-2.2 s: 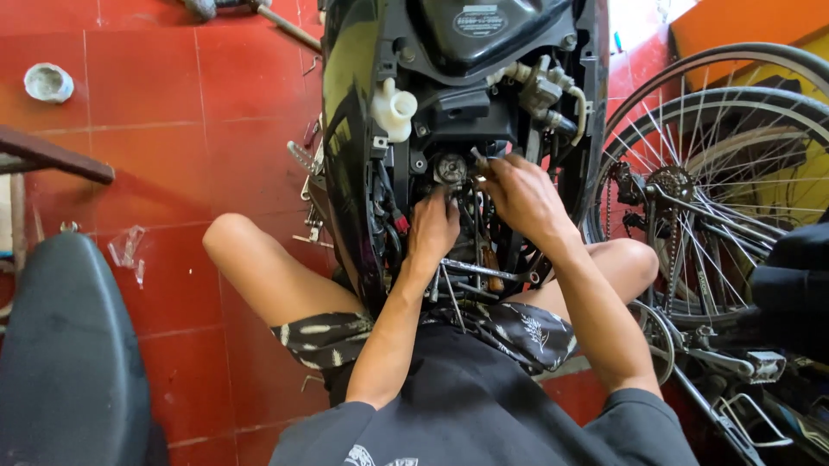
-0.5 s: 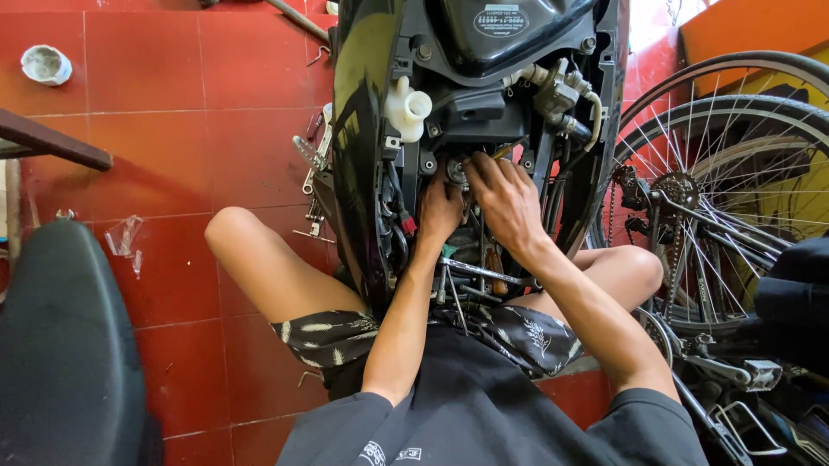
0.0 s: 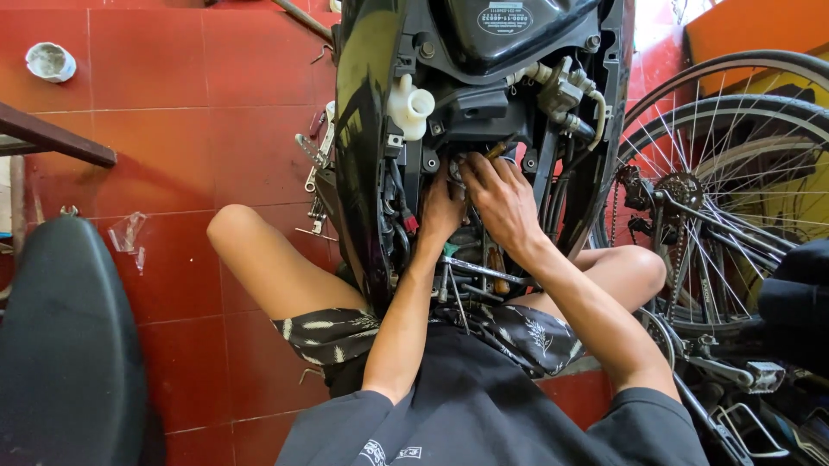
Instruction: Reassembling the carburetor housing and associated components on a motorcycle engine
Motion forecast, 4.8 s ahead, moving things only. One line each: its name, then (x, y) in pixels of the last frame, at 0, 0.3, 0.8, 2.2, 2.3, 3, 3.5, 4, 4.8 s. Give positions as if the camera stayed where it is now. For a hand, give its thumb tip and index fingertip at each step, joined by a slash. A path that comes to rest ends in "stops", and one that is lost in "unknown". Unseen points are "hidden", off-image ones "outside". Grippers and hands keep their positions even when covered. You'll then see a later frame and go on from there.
yellow-handled screwdriver: (496, 151) (500, 152) (523, 169) (473, 152) (469, 153) (455, 154) (459, 148) hidden hidden
left hand: (457, 189)/(449, 159) (460, 192)/(450, 160) (468, 186)/(474, 171) (450, 190)/(458, 174) (448, 191)/(451, 162) (449, 190)/(446, 169) (439, 164)/(461, 126) (440, 147)/(457, 133) (440, 212)/(459, 187)
right hand: (475, 173)/(462, 166) (475, 172)/(461, 163) (515, 175)/(511, 163) (468, 153)/(475, 145) (467, 154)/(473, 146) (462, 152)/(464, 150) (463, 162)/(468, 155) (460, 164)/(462, 155) (475, 162)/(467, 155)

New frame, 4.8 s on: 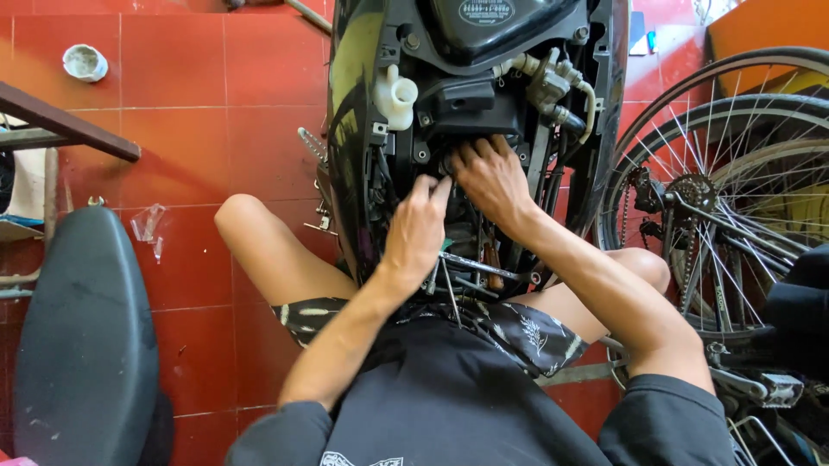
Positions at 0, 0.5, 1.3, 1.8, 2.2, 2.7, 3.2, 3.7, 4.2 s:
yellow-handled screwdriver: hidden hidden (498, 179) (484, 161) (475, 142) (456, 140) (454, 140) (442, 156) (452, 156)
left hand: (431, 205)/(450, 180) (453, 203)/(456, 190) (447, 171)/(446, 149) (442, 177)/(439, 149) (446, 175)/(446, 151) (448, 174)/(443, 150) (446, 177)/(441, 154) (450, 173)/(449, 166) (447, 178)/(442, 158)
right hand: (468, 157)/(461, 150) (477, 164)/(467, 155) (491, 190)/(493, 186) (474, 159)/(478, 164) (462, 150)/(474, 154) (450, 155)/(461, 148) (452, 158)/(461, 143) (446, 165)/(448, 157) (459, 157)/(461, 159)

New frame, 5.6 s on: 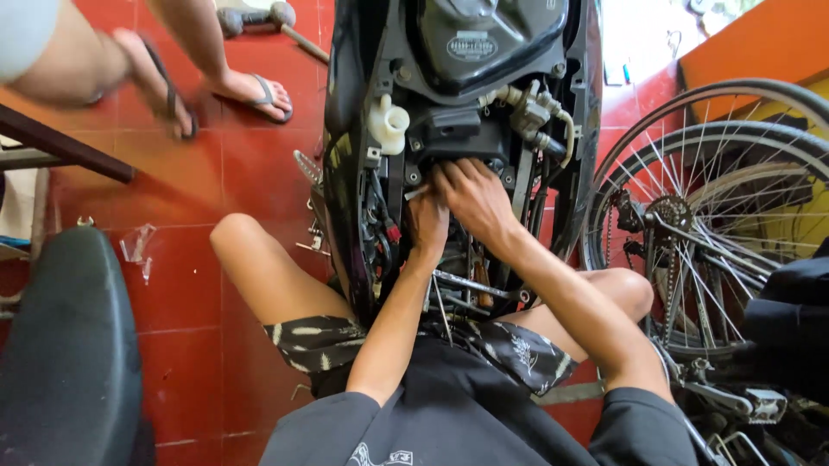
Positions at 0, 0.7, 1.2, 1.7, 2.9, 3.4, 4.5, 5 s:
yellow-handled screwdriver: (425, 190) (450, 172) (455, 176) (462, 179) (469, 179) (470, 171) (518, 227) (519, 228)
left hand: (443, 192)/(447, 190) (445, 191)/(449, 180) (445, 193)/(438, 178) (443, 202)/(437, 190) (443, 206)/(430, 174) (445, 217)/(431, 187) (440, 198)/(438, 188) (438, 191)/(439, 184)
right hand: (444, 176)/(437, 171) (435, 197)/(455, 203) (459, 185)/(449, 179) (473, 191)/(468, 176) (460, 192)/(463, 190) (466, 191)/(464, 168) (504, 214)/(500, 206) (503, 214)/(500, 207)

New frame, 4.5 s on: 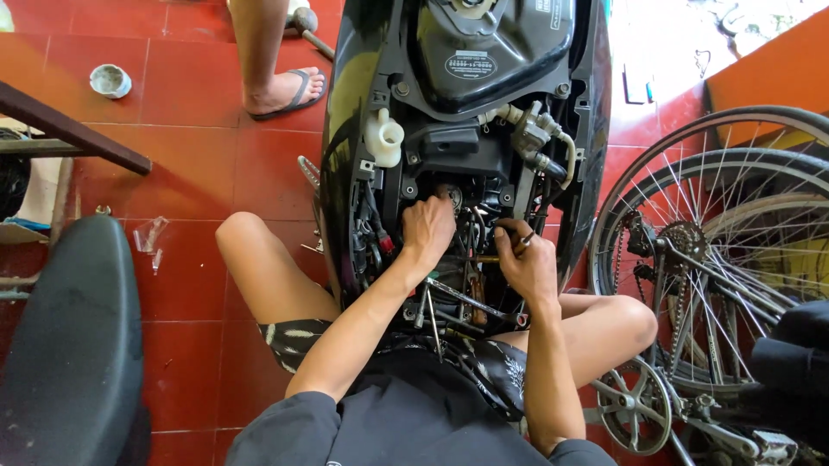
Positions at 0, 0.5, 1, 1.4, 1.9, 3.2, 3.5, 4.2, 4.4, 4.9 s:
left hand: (440, 213)/(439, 202) (439, 205)/(441, 198) (452, 204)/(458, 216) (452, 192)/(457, 199) (450, 195)/(453, 207) (453, 185)/(453, 190) (459, 189)/(457, 195) (432, 211)/(436, 189) (433, 205)/(439, 186) (439, 208)/(440, 196)

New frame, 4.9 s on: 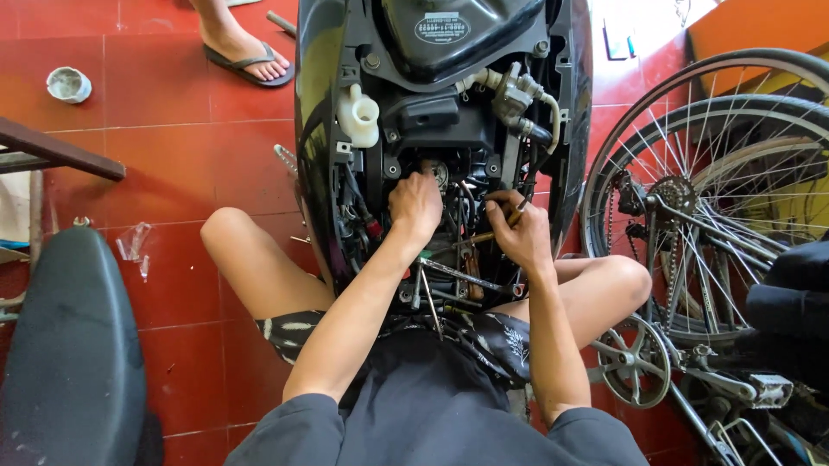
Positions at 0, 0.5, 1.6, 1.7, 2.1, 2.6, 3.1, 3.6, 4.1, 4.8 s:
yellow-handled screwdriver: (505, 223) (504, 224) (492, 206) (471, 201) (438, 161) (422, 160) (427, 162) stops
round-topped metal carburetor: (435, 173) (437, 174) (428, 173) (426, 175) (423, 178) (424, 180) (422, 181) (416, 176) (422, 180) (426, 180)
right hand: (490, 206)/(486, 200) (489, 208)/(486, 203) (473, 213)/(475, 195) (463, 208)/(465, 187) (429, 175)/(444, 163) (421, 176)/(435, 169) (426, 169)/(425, 165) (416, 180)/(414, 180) (430, 180)/(446, 175) (425, 180)/(438, 177)

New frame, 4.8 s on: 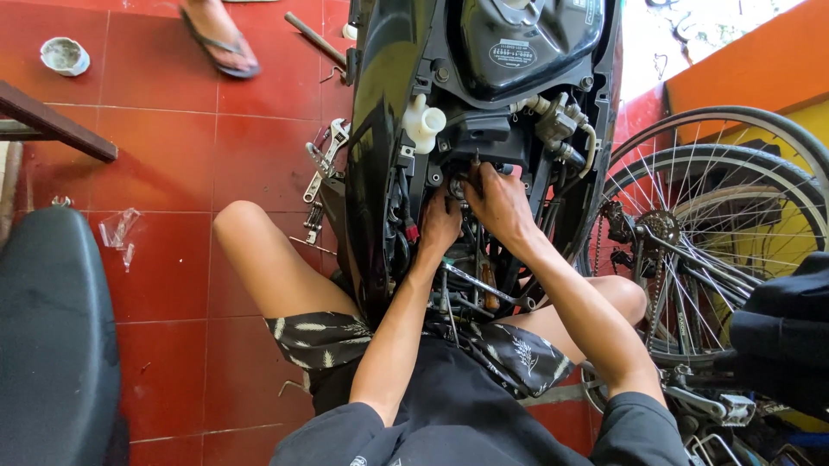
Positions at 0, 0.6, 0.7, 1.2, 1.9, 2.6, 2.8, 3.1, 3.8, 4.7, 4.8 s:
yellow-handled screwdriver: (474, 168) (470, 166) (469, 169) (467, 171) (495, 177) (530, 183) (518, 201) (502, 172) (481, 168) (471, 169) (466, 172)
right hand: (465, 185)/(478, 184) (465, 183)/(476, 178) (465, 184)/(476, 180) (476, 183)/(477, 179) (479, 184)/(479, 183) (514, 186)/(507, 184) (500, 199)/(512, 189) (479, 182)/(502, 183) (464, 181)/(475, 184) (469, 184)/(477, 182) (471, 184)/(477, 180)

